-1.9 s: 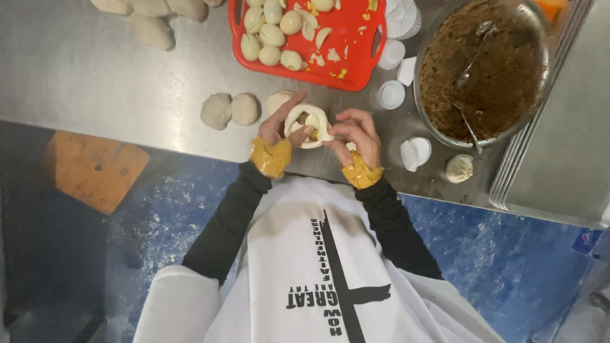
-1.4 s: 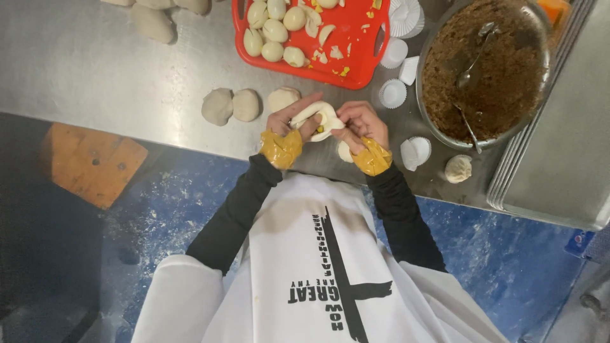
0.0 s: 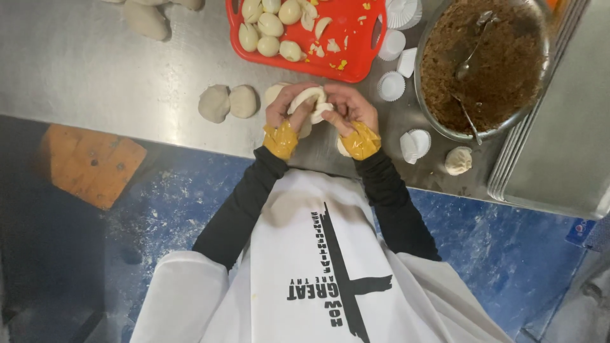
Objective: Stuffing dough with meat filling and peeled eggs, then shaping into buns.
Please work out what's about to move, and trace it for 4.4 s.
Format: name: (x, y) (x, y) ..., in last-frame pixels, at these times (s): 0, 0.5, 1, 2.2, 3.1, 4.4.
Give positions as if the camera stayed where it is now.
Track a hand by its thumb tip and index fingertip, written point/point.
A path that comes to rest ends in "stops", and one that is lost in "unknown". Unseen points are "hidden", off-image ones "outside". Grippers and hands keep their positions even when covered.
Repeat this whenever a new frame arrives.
stuffed dough bun: (310, 104) (312, 110) (303, 116) (377, 155) (404, 180) (381, 153)
white paper liner: (415, 145) (415, 145) (415, 145) (415, 145) (399, 137) hidden
left hand: (308, 100)/(312, 87) (289, 90)/(314, 80) (274, 78)/(315, 101) (371, 121)/(379, 144) (411, 156)/(401, 136) (360, 133)/(374, 138)
right hand: (323, 115)/(328, 92) (326, 114)/(330, 104) (309, 128)/(316, 118) (377, 162)/(402, 150) (415, 182)/(407, 168) (364, 172)/(396, 140)

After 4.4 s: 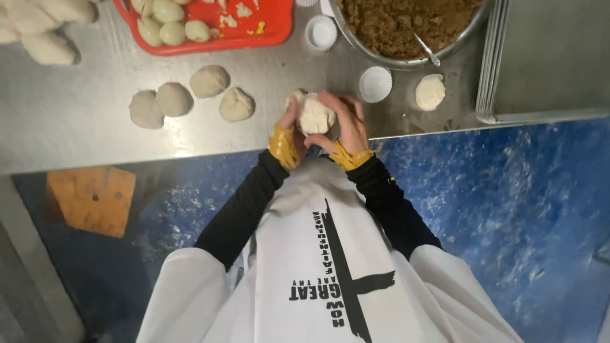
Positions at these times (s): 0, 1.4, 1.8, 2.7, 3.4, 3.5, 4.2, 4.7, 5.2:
stuffed dough bun: (315, 114) (522, 101) stops
pleated dough bun: (430, 92) (430, 92) (430, 92) (594, 109) (570, 105) (564, 105) (558, 102) stops
left hand: (291, 99)/(315, 98) (424, 114)/(406, 101) (352, 123)/(343, 116) (324, 107)/(320, 100) (370, 120)/(364, 112) (368, 122)/(360, 114) (291, 129)/(287, 121) (302, 106)/(287, 90) (289, 101)/(267, 75)
right hand: (307, 140)/(324, 95) (503, 123)/(540, 111) (488, 105)/(501, 92) (564, 107)/(608, 102) (521, 111)/(551, 97) (540, 109)/(572, 91) (394, 103)/(399, 90) (326, 112)/(333, 100) (304, 93)/(298, 92)

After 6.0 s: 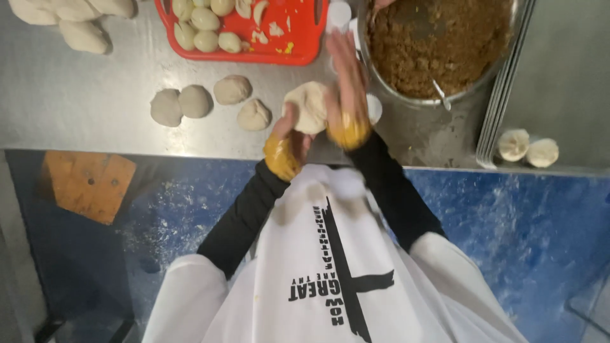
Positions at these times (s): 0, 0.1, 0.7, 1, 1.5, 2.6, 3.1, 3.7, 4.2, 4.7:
piece of dough: (308, 107) (306, 113) (305, 123) (308, 117) (312, 104) (346, 126) (325, 123) (365, 86) (368, 79) (365, 81)
metal spoon: (439, 92) (439, 92) (439, 92) (439, 92) (439, 92) (439, 92) (439, 87) (447, 34) hidden hidden
left hand: (291, 106)/(314, 107) (280, 107)/(308, 103) (286, 106)/(308, 99) (288, 115)/(314, 102) (263, 97)/(309, 109) (348, 128)/(352, 114) (328, 120)/(332, 116) (371, 86)/(371, 78) (374, 79)/(374, 70) (371, 81)/(370, 70)
right hand: (325, 82)/(332, 43) (311, 133)/(315, 85) (302, 173)/(308, 108) (295, 177)/(301, 109) (307, 195)/(298, 119) (362, 117)/(373, 98) (434, 95)/(449, 89) (453, 59)/(464, 41) (464, 14)/(467, 11) (451, 37)/(450, 20)

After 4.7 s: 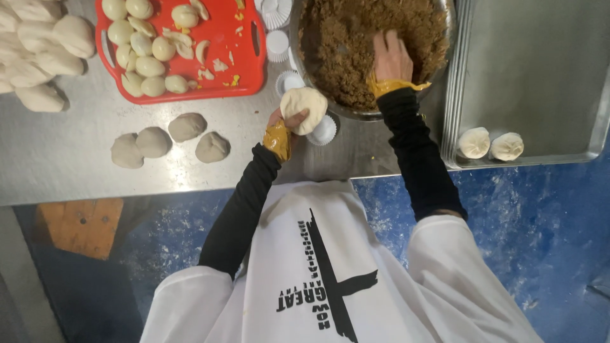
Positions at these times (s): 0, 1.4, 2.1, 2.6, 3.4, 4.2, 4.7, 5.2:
piece of dough: (304, 110) (301, 98) (329, 69) (330, 85) (327, 88) (319, 95) (273, 113) (209, 160)
metal spoon: hidden (341, 58) (349, 80) (357, 89) (364, 95) (342, 98) (378, 83) (387, 98)
left hand: (305, 113)/(306, 99) (282, 85)/(301, 82) (313, 55)/(327, 55) (322, 77)/(329, 63) (320, 81)/(325, 68) (312, 97)/(314, 78) (274, 118)/(271, 91) (202, 162)/(207, 137)
right hand: (380, 51)/(373, 36) (359, 72)/(352, 62) (371, 112)/(364, 89) (384, 116)/(375, 99) (378, 128)/(380, 111) (362, 127)/(355, 110) (385, 115)/(381, 97) (267, 89)/(262, 77)

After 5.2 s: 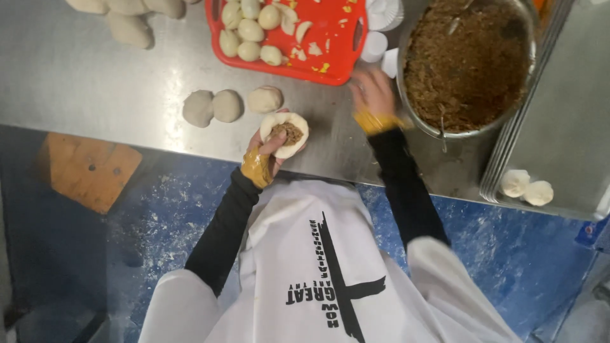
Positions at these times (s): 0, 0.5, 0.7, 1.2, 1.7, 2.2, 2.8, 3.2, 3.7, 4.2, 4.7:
piece of dough: (284, 134) (232, 139) (245, 118) (263, 112) (268, 114) (268, 123) (228, 139) (223, 124) (223, 124) (231, 112) (261, 112)
boiled egg wedge: (302, 30) (290, 27) (274, 50) (255, 107) (264, 109) (263, 125) (226, 140) (220, 125) (220, 126) (228, 113) (264, 119)
boiled egg piece with yolk: (288, 25) (288, 25) (288, 25) (288, 25) (288, 25) (288, 25) (288, 25) (288, 25) (288, 25) (279, 26) (275, 106)
left hand: (282, 134)/(287, 112) (218, 136)/(228, 116) (225, 111)/(242, 98) (255, 106)/(267, 93) (262, 113)/(272, 95) (260, 118)/(271, 103) (215, 137)/(227, 113) (209, 123)/(221, 100) (211, 124)/(219, 100) (217, 112)/(226, 87) (251, 112)/(260, 91)
right hand: (353, 87)/(355, 75) (295, 27)/(293, 20) (280, 55)/(286, 46) (267, 108)/(262, 101) (277, 110)/(276, 99) (269, 130)/(269, 122) (273, 10)/(263, 3) (278, 6)/outside (269, 10)/(258, 4) (268, 26)/(266, 14) (270, 107)/(262, 99)

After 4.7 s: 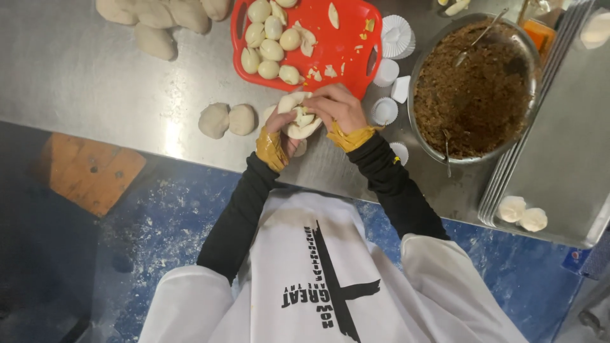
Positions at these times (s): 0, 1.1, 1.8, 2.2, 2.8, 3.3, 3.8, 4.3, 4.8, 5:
piece of dough: (300, 114) (324, 131) (327, 133) (328, 134) (332, 123) (330, 131) (338, 142) (367, 137) (378, 141) (378, 141)
boiled egg piece with yolk: (302, 111) (319, 126) (331, 130) (331, 128) (331, 124) (327, 128) hidden hidden hidden hidden
left hand: (292, 113)/(300, 94) (332, 134)/(332, 112) (332, 130)/(337, 115) (334, 135)/(339, 118) (326, 130)/(330, 110) (331, 135)/(329, 113) (334, 144)/(343, 124) (355, 138)/(356, 116) (365, 120)/(376, 125) (362, 111)/(378, 131)
right hand: (313, 109)/(307, 101) (347, 141)/(351, 113) (348, 134)/(349, 127) (346, 137)/(348, 127) (349, 134)/(354, 128) (348, 139)/(348, 128) (350, 149)/(354, 142) (379, 141)/(382, 135) (388, 148)/(396, 140) (388, 149)/(395, 141)

